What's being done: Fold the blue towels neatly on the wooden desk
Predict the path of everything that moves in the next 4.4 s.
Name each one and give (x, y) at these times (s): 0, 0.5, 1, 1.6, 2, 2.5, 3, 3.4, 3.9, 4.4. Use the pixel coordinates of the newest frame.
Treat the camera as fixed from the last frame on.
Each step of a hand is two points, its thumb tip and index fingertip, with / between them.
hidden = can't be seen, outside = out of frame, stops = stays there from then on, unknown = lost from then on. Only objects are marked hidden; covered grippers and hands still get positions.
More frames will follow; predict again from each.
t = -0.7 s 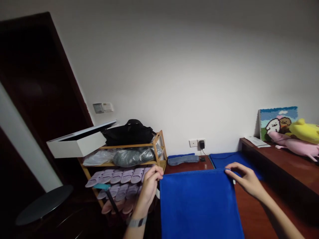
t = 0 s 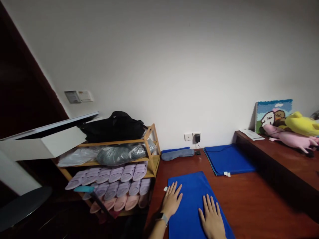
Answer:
blue towel: (193, 204) (195, 203) (195, 211) (195, 209) (192, 207) (193, 211) (193, 208) (195, 209) (193, 210) (194, 206)
left hand: (181, 194)/(182, 184) (183, 205)/(183, 196) (187, 221)/(184, 205) (187, 204)/(186, 191) (205, 186)/(203, 179) (176, 190)/(173, 181) (189, 187)/(188, 178) (194, 189)/(191, 181) (175, 190)/(171, 181) (190, 189)/(188, 179)
right hand: (199, 208)/(202, 196) (208, 193)/(208, 183) (210, 193)/(208, 183) (207, 186)/(208, 178) (207, 187)/(209, 178) (207, 187)/(209, 178) (207, 186)/(208, 177) (207, 186)/(208, 177) stops

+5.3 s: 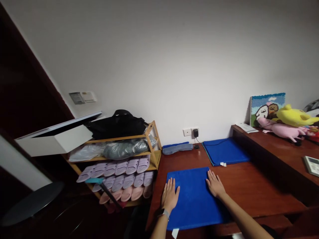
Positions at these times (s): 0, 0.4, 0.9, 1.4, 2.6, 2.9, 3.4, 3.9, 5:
left hand: (179, 187)/(174, 179) (177, 185)/(174, 177) (208, 187)/(206, 178) (174, 197)/(169, 188) (179, 205)/(174, 193) (173, 207)/(170, 194) (193, 202)/(190, 189) (189, 203)/(185, 191) (209, 191)/(206, 181)
right hand: (207, 180)/(208, 172) (208, 185)/(208, 177) (208, 186)/(208, 177) (209, 186)/(209, 177) (211, 197)/(211, 186) (212, 204)/(212, 192) (212, 204)/(212, 193) (212, 205)/(212, 193) (210, 193)/(209, 182)

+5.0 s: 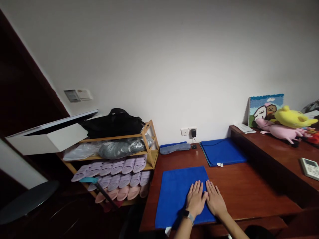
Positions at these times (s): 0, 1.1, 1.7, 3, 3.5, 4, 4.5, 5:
left hand: (205, 192)/(202, 182) (188, 186)/(185, 177) (174, 181)/(170, 174) (194, 175)/(192, 169) (171, 176)/(169, 170) (172, 176)/(169, 170) (195, 176)/(193, 169) (173, 180)/(169, 174)
right hand: (206, 193)/(205, 183) (202, 181)/(203, 173) (202, 181)/(203, 173) (200, 173)/(201, 167) stops

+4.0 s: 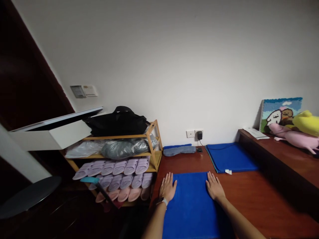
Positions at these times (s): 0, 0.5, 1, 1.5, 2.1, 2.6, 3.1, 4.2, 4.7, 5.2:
left hand: (175, 180)/(172, 173) (201, 182)/(199, 174) (177, 184)/(172, 177) (176, 185)/(172, 177) (202, 190)/(200, 180) (176, 195)/(171, 185) (175, 195)/(170, 185) (176, 203)/(170, 192) (174, 203)/(171, 192) (209, 213)/(206, 198)
right hand: (207, 181)/(208, 173) (207, 181)/(207, 173) (207, 181)/(208, 173) (208, 186)/(209, 177) (209, 188)/(209, 179) (209, 188)/(210, 179) (211, 199)/(212, 188) (210, 197)/(211, 186) (212, 207)/(212, 195) (213, 209)/(214, 196)

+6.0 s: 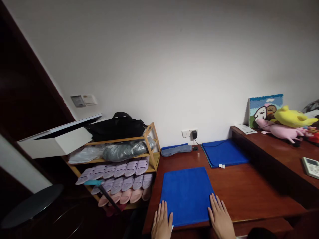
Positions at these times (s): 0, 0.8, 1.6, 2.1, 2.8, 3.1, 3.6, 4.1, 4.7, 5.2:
left hand: (169, 214)/(166, 202) (205, 211)/(202, 197) (170, 217)/(166, 204) (208, 214)/(206, 198) (171, 216)/(166, 203) (173, 213)/(167, 203) (200, 198)/(195, 187) (170, 202)/(164, 193) (203, 190)/(200, 181) (172, 190)/(168, 182)
right hand: (208, 209)/(208, 197) (209, 209)/(208, 197) (210, 215)/(210, 202) (210, 215)/(209, 201) (209, 202)/(208, 191) (206, 197)/(207, 187) (207, 197)/(207, 187) (206, 192)/(207, 183) (205, 188)/(204, 179) (205, 187)/(205, 178)

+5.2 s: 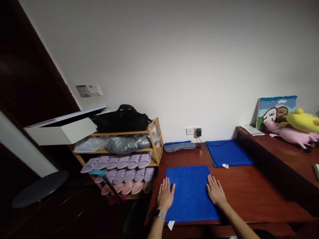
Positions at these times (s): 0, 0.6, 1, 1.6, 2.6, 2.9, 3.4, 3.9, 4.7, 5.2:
left hand: (175, 184)/(170, 177) (181, 183)/(177, 174) (198, 178)/(194, 171) (173, 178)/(169, 172) (178, 173)/(175, 168) (164, 182)/(163, 175) stops
right hand: (207, 184)/(208, 176) (205, 177)/(206, 169) (205, 177)/(206, 169) (204, 173)/(204, 166) (203, 171)/(204, 165) (204, 172)/(205, 166) (209, 184)/(208, 176) (217, 194)/(216, 186) (222, 168)/(220, 161) unknown

